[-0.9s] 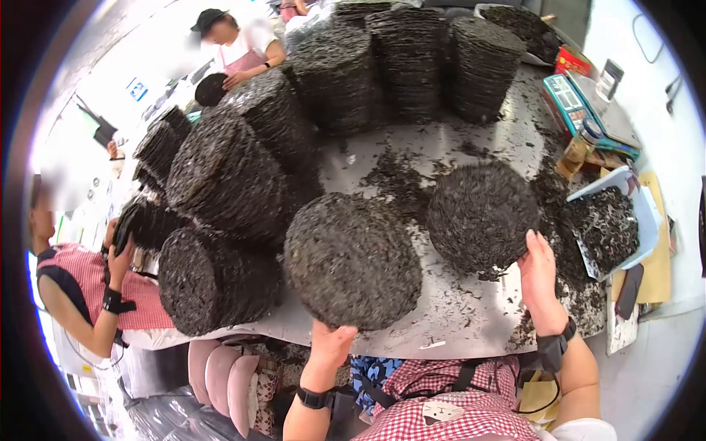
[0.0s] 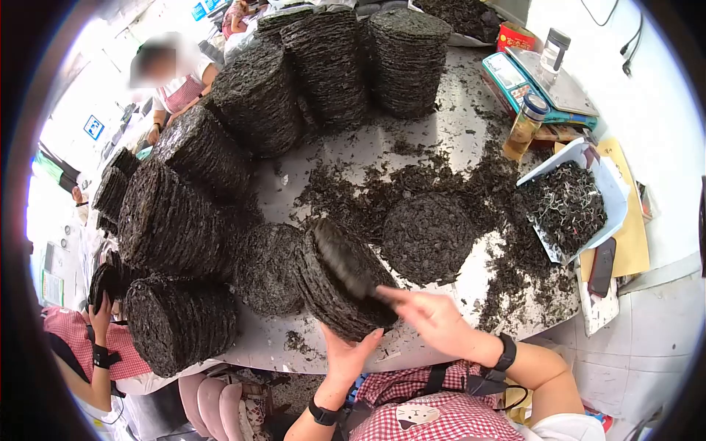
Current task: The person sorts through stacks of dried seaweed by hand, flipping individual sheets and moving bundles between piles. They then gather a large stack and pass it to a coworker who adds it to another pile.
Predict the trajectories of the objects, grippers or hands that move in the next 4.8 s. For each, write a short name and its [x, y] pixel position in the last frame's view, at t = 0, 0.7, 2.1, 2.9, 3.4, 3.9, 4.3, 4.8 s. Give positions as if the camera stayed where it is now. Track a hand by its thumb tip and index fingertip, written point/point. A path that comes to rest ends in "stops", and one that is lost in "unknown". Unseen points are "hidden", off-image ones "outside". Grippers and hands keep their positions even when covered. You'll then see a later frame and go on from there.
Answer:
bundle of round dried seaweed sheets: [340, 289] [338, 289] [352, 294] [337, 299] [342, 291] [344, 296] [346, 296] [336, 304]
round dried seaweed sheet: [346, 259] [387, 250] [433, 232] [433, 232] hidden hidden hidden hidden
round dried seaweed sheet: hidden hidden [358, 285] [349, 283] [431, 232] stops
round dried seaweed sheet: hidden hidden hidden hidden hidden hidden [353, 288] [373, 273]
left hand: [379, 331]/[339, 300] [371, 339]/[334, 306] [384, 344]/[360, 313] [385, 347]/[365, 318] [374, 333]/[359, 316] [367, 358]/[346, 319] [387, 352]/[360, 313] [387, 352]/[356, 317]
right hand: [400, 313]/[390, 296] [429, 287]/[417, 273] [386, 352]/[384, 323] [370, 348]/[364, 298] [461, 256]/[469, 231] [370, 358]/[363, 321] [402, 339]/[388, 297] [408, 343]/[391, 300]

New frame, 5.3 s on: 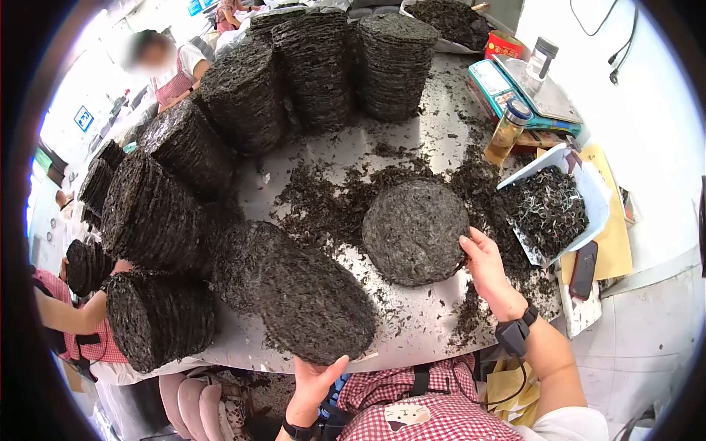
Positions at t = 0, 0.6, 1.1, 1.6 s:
bundle of round dried seaweed sheets: [317, 308] [324, 303] [332, 311] [311, 301]
round dried seaweed sheet: hidden [330, 297] [348, 269] [352, 298]
left hand: [345, 358]/[316, 325] [355, 345]/[327, 317] [334, 356]/[311, 322] [312, 350]/[308, 324]
right hand: [461, 237]/[453, 228] [368, 346]/[361, 324] [394, 302]/[397, 288] [409, 300]/[407, 279]

